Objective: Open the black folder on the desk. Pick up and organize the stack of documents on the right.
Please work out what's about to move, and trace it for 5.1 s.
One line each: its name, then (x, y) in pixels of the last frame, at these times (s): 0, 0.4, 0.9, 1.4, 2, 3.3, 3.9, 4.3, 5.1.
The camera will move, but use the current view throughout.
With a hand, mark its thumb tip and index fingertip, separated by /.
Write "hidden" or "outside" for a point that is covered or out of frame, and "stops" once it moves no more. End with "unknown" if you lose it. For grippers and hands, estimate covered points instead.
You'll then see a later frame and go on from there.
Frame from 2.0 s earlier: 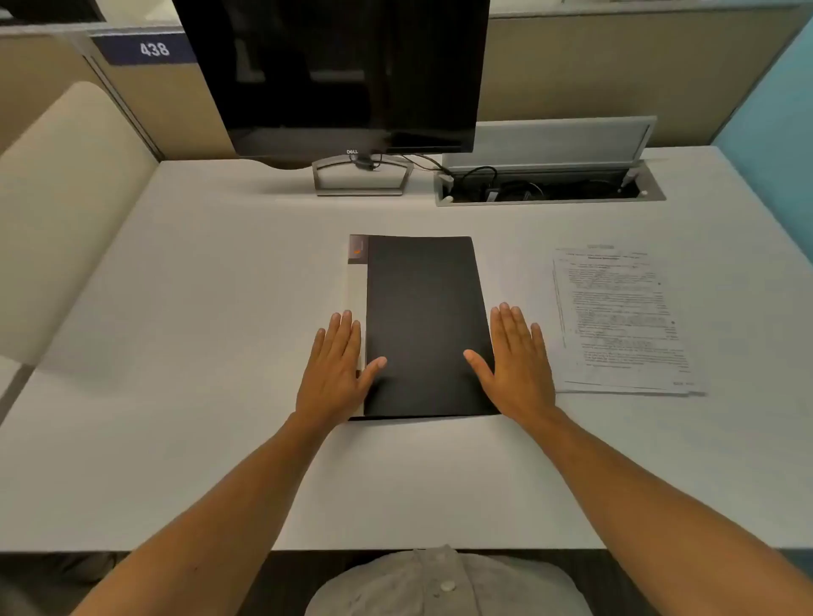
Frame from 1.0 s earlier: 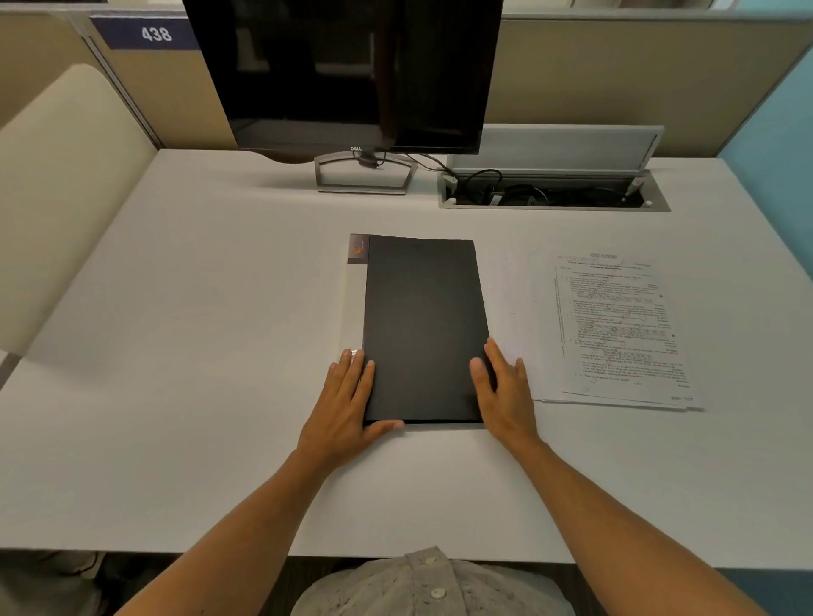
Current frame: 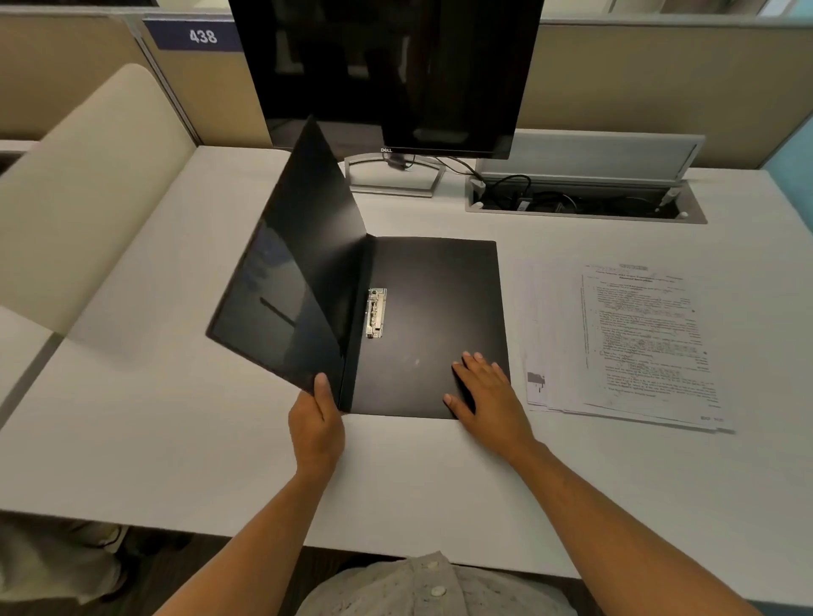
black folder: (368, 311) (355, 316) stops
left hand: (319, 379)/(334, 410) (308, 376)/(327, 415) (363, 364)/(373, 399) (384, 354)/(363, 331) (395, 353)/(366, 324) (395, 334)/(363, 301) (381, 265)/(370, 262) (387, 274)/(372, 262) (446, 312)/(430, 296)
right hand: (447, 391)/(456, 357) (448, 392)/(456, 358) (448, 386)/(456, 360) (441, 379)/(459, 346) (442, 378)/(459, 340) (443, 377)/(460, 339) (444, 378)/(460, 339) (443, 377)/(460, 340) (461, 370)/(475, 344)

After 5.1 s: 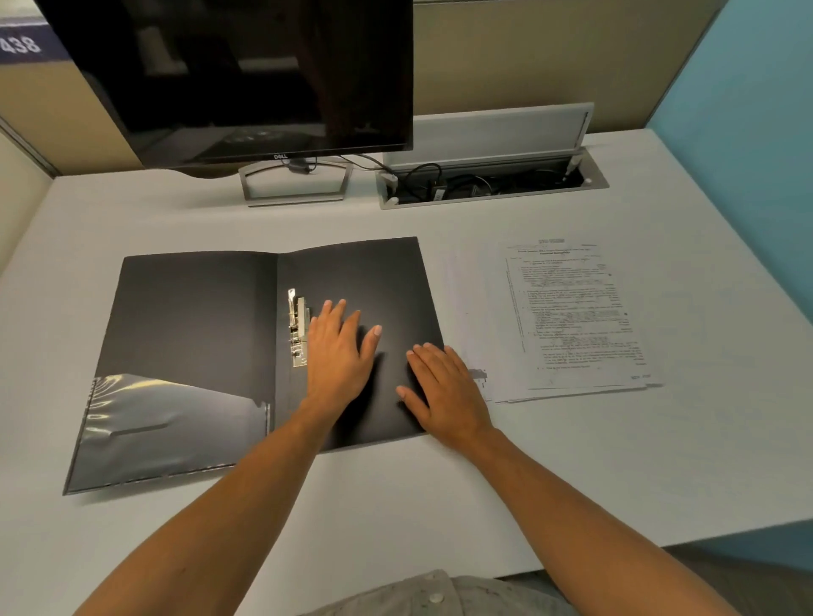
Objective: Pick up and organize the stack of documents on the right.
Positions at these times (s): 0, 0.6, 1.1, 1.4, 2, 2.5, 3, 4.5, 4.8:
stack of printed documents: (553, 319) (553, 319) (549, 316) (547, 317) (543, 316) (538, 316) (533, 289) (377, 282) (378, 275)
left hand: (375, 327)/(356, 311) (480, 321)/(445, 301) (503, 313)/(459, 295) (498, 301)/(459, 295) (499, 299)/(473, 299) (513, 310)/(490, 293) (503, 296)/(474, 269) (334, 299)/(306, 271) (333, 292)/(307, 262)
right hand: (402, 385)/(412, 353) (566, 324)/(586, 300) (584, 323)/(605, 300) (581, 324)/(602, 299) (571, 324)/(591, 298) (558, 324)/(575, 298) (565, 286)/(560, 278) (421, 294)/(424, 263) (423, 292)/(432, 256)

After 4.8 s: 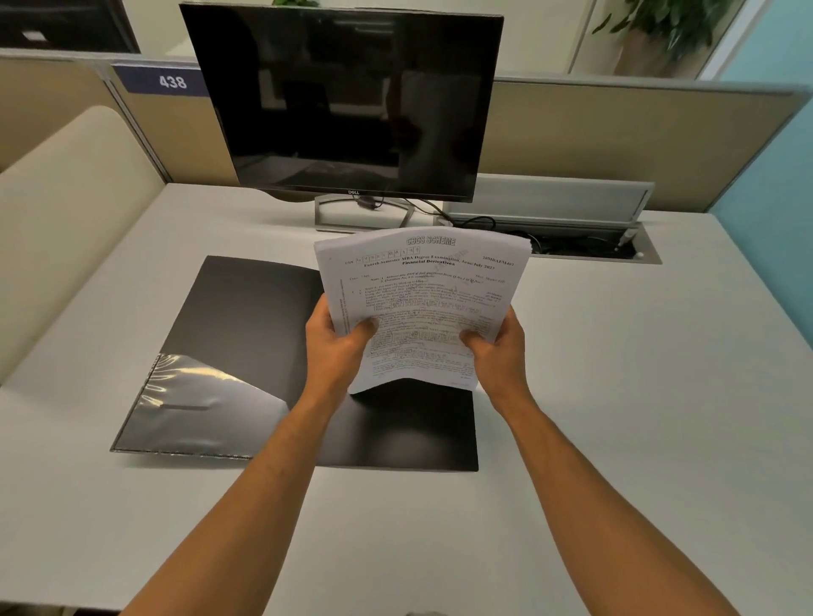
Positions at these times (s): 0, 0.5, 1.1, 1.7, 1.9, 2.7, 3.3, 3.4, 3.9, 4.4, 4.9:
stack of printed documents: (420, 309) (423, 318) (421, 308) (390, 243) (399, 244) (436, 285) (429, 310) (427, 296) (419, 303) (422, 304) (416, 310)
left hand: (378, 317)/(362, 287) (384, 343)/(370, 319) (382, 333)/(370, 315) (381, 299)/(372, 282) (393, 304)/(385, 289) (325, 278)/(309, 271) (365, 308)/(367, 294) (368, 302)/(367, 288) (385, 351)/(368, 333) (378, 349)/(359, 330) (346, 309)/(327, 294)
right hand: (459, 331)/(473, 300) (451, 350)/(460, 320) (444, 350)/(452, 328) (463, 343)/(475, 318) (452, 331)/(469, 298) (498, 317)/(504, 293) (483, 322)/(488, 300) (478, 314)/(486, 294) (445, 348)/(463, 324) (458, 350)/(461, 336) (471, 344)/(475, 325)

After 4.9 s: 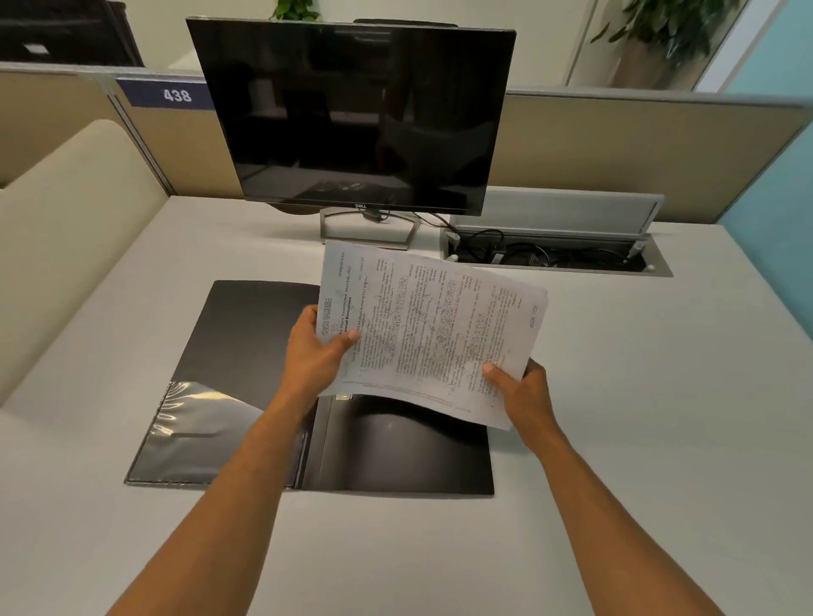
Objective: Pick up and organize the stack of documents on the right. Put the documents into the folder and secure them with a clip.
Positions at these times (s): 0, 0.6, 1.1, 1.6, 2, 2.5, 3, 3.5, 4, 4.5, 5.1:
stack of printed documents: (429, 330) (427, 337) (393, 336) (380, 338) (401, 361) (406, 375) (421, 380) (409, 377) stops
left hand: (357, 330)/(337, 313) (328, 321)/(325, 317) (367, 347)/(350, 337) (350, 337)/(329, 324) (363, 341)/(350, 321) (372, 356)/(356, 340) (333, 347)/(330, 338) (335, 348)/(338, 343) (342, 349)/(343, 347) (361, 363)/(345, 349) (355, 361)/(342, 350)
right hand: (486, 365)/(490, 345) (478, 377)/(482, 347) (425, 391)/(436, 366) (423, 393)/(439, 365) (457, 362)/(454, 348) (438, 369)/(439, 346) (452, 378)/(457, 357) (441, 370)/(444, 349) (435, 357)/(449, 345) (435, 345)/(447, 345) (447, 356)/(461, 343)

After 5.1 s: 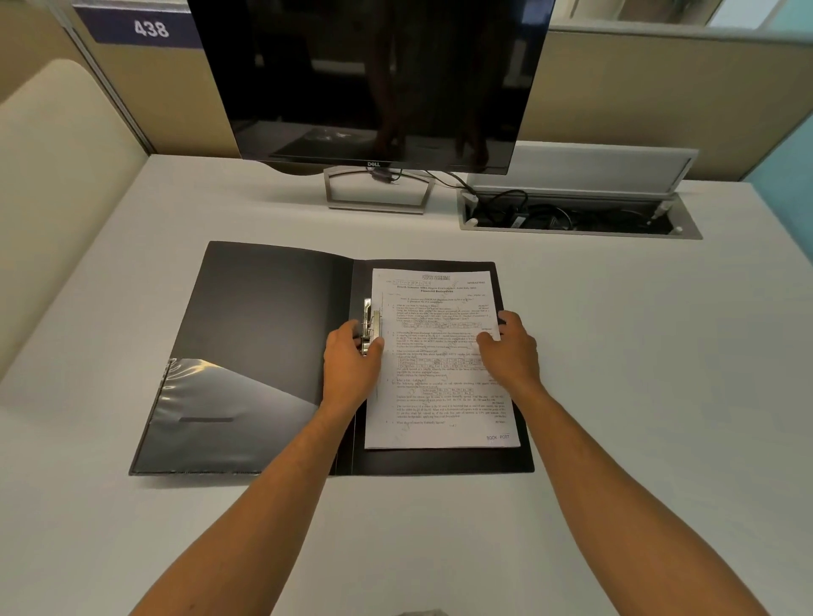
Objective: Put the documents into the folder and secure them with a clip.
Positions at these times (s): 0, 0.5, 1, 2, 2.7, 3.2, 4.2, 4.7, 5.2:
left hand: (382, 338)/(366, 326) (378, 336)/(365, 325) (364, 367)/(349, 362) (365, 380)/(354, 383) (376, 294)/(358, 282) (386, 296)/(366, 283) (374, 297)/(366, 288) (366, 309)/(373, 312) (365, 338)/(363, 345)
right hand: (481, 330)/(494, 315) (493, 336)/(506, 314) (509, 380)/(518, 357) (514, 388)/(518, 366) (500, 315)/(507, 305) (491, 312)/(493, 304) (431, 357)/(443, 327) (424, 362)/(434, 336) (424, 363)/(434, 336)

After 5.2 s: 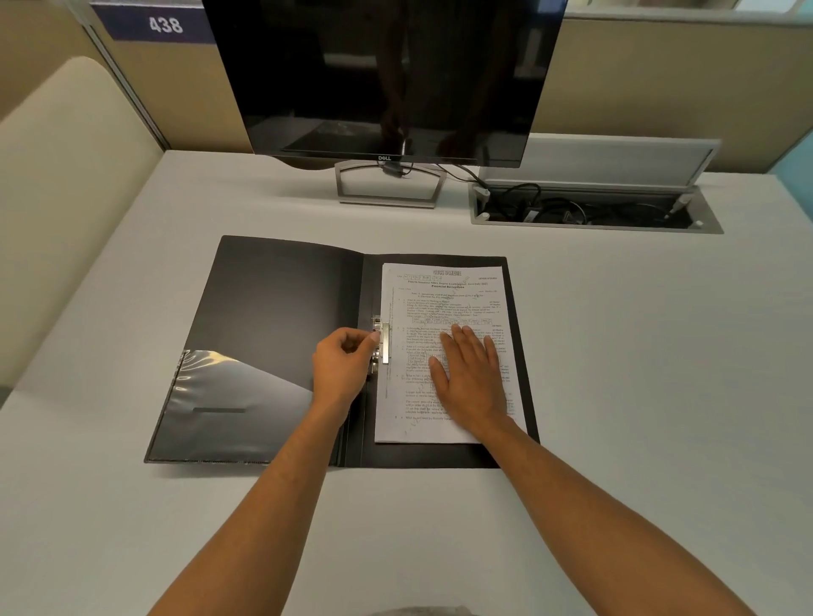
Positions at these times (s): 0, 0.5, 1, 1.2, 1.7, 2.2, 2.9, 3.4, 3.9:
black folder: (354, 353) (354, 353) (354, 353) (354, 353) (354, 353) (356, 354) (430, 351) (472, 360) (488, 361)
stack of printed documents: (448, 349) (448, 350) (449, 350) (449, 350) (448, 350) (450, 349) (519, 355) (565, 362) (572, 364)
left hand: (374, 333)/(372, 339) (388, 359)/(378, 360) (400, 376)/(378, 372) (403, 378)/(378, 371) (399, 376)/(374, 372) (398, 378)/(377, 361) (469, 384)/(461, 361) (433, 340)/(422, 318) (383, 323)/(347, 297)
right hand: (433, 358)/(443, 331) (432, 359)/(443, 333) (433, 359)/(444, 333) (433, 359)/(444, 333) (432, 360)/(443, 334) (443, 360)/(451, 341) (538, 385)/(550, 359) (593, 395)/(599, 365) (604, 395)/(608, 366)

